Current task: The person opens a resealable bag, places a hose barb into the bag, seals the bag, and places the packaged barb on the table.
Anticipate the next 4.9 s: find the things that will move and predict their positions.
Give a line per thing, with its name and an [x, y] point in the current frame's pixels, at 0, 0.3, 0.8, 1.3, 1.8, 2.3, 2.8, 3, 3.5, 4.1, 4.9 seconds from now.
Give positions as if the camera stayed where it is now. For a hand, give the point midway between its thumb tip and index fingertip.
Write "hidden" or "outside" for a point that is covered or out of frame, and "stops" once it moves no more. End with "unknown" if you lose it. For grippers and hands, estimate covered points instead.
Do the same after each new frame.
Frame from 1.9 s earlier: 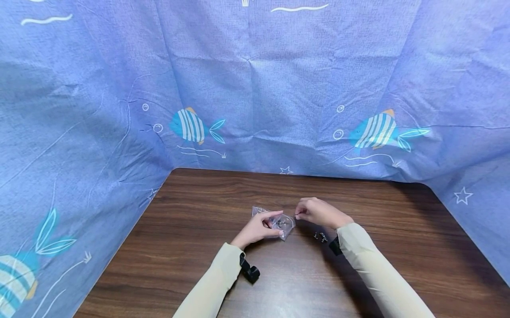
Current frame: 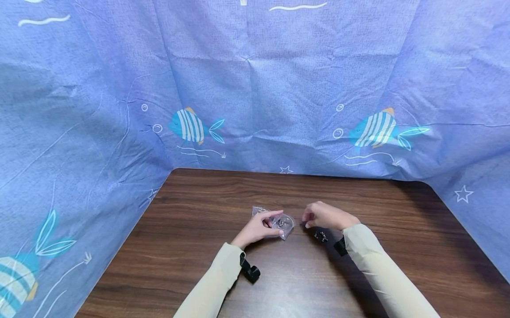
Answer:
small metal hose barb: hidden hidden [317, 230] [317, 230] [317, 230] [316, 229] [315, 227] [315, 226] [310, 223] [306, 220] [294, 218]
right hand: [306, 226] [312, 229] [320, 232] [322, 233] [319, 231] [319, 231] [320, 230] [319, 229] [313, 224] [308, 221] [296, 221]

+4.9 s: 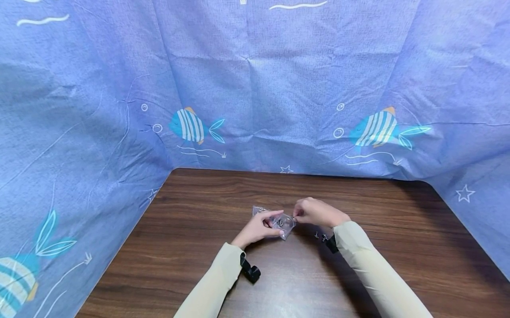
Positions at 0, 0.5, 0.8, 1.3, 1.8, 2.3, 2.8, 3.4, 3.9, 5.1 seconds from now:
small metal hose barb: [316, 233] [316, 233] [316, 233] [316, 233] [316, 233] [316, 233] [316, 233] [316, 233] [316, 232] [309, 225]
right hand: [297, 221] [293, 221] [291, 221] [291, 222] [300, 226] [310, 230] [316, 234] [318, 236] [318, 235] [312, 227]

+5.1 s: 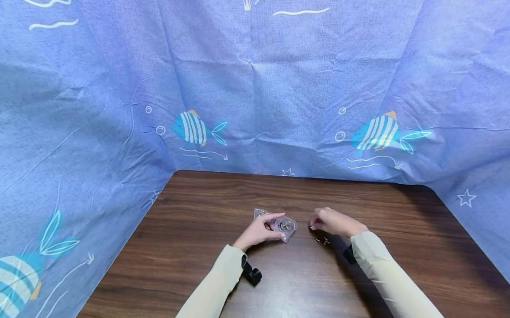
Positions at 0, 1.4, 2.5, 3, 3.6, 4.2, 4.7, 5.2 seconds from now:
small metal hose barb: [311, 227] [288, 220] hidden hidden hidden hidden hidden hidden
small metal hose barb: [318, 240] [318, 240] [318, 240] [318, 240] [318, 240] [316, 238] [309, 232] [301, 225]
right hand: [313, 229] [291, 222] [307, 232] [317, 240] [320, 243] [318, 241] [313, 234] [304, 227]

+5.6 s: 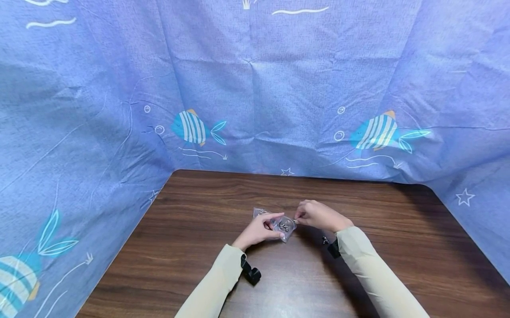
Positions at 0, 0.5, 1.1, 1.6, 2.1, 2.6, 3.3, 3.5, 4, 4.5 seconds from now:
small metal hose barb: [325, 238] [325, 238] [325, 238] [325, 238] [325, 238] [325, 238] [324, 237] [324, 236] [322, 234] [314, 226]
right hand: [298, 223] [293, 223] [293, 225] [307, 228] [319, 233] [325, 240] [325, 239] [325, 239] [323, 235] [315, 227]

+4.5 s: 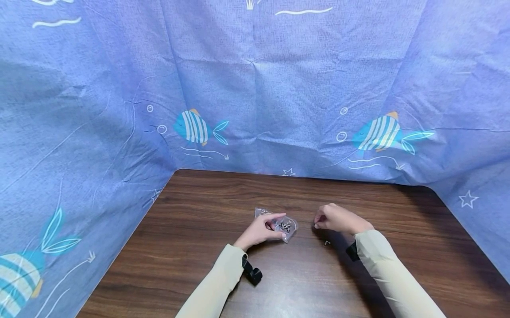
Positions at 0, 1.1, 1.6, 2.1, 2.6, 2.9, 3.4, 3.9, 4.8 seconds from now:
small metal hose barb: [316, 226] [298, 221] [293, 221] hidden hidden hidden hidden hidden hidden
right hand: [317, 227] [299, 224] [295, 225] [296, 227] [307, 231] [315, 235] [327, 242] stops

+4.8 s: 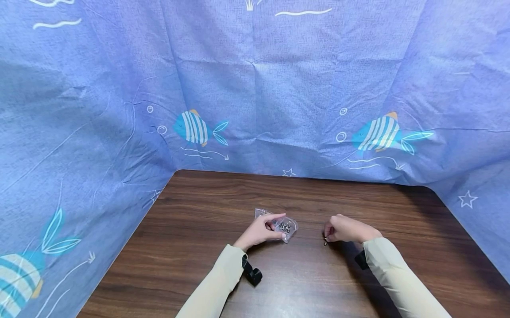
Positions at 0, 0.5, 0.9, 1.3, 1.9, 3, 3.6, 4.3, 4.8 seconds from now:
small metal hose barb: [326, 239] [318, 230] [309, 226] [300, 222] [294, 220] hidden hidden hidden hidden
right hand: [328, 242] [321, 232] [312, 227] [303, 225] [296, 225] [296, 227] [313, 234] [325, 244] [326, 246]

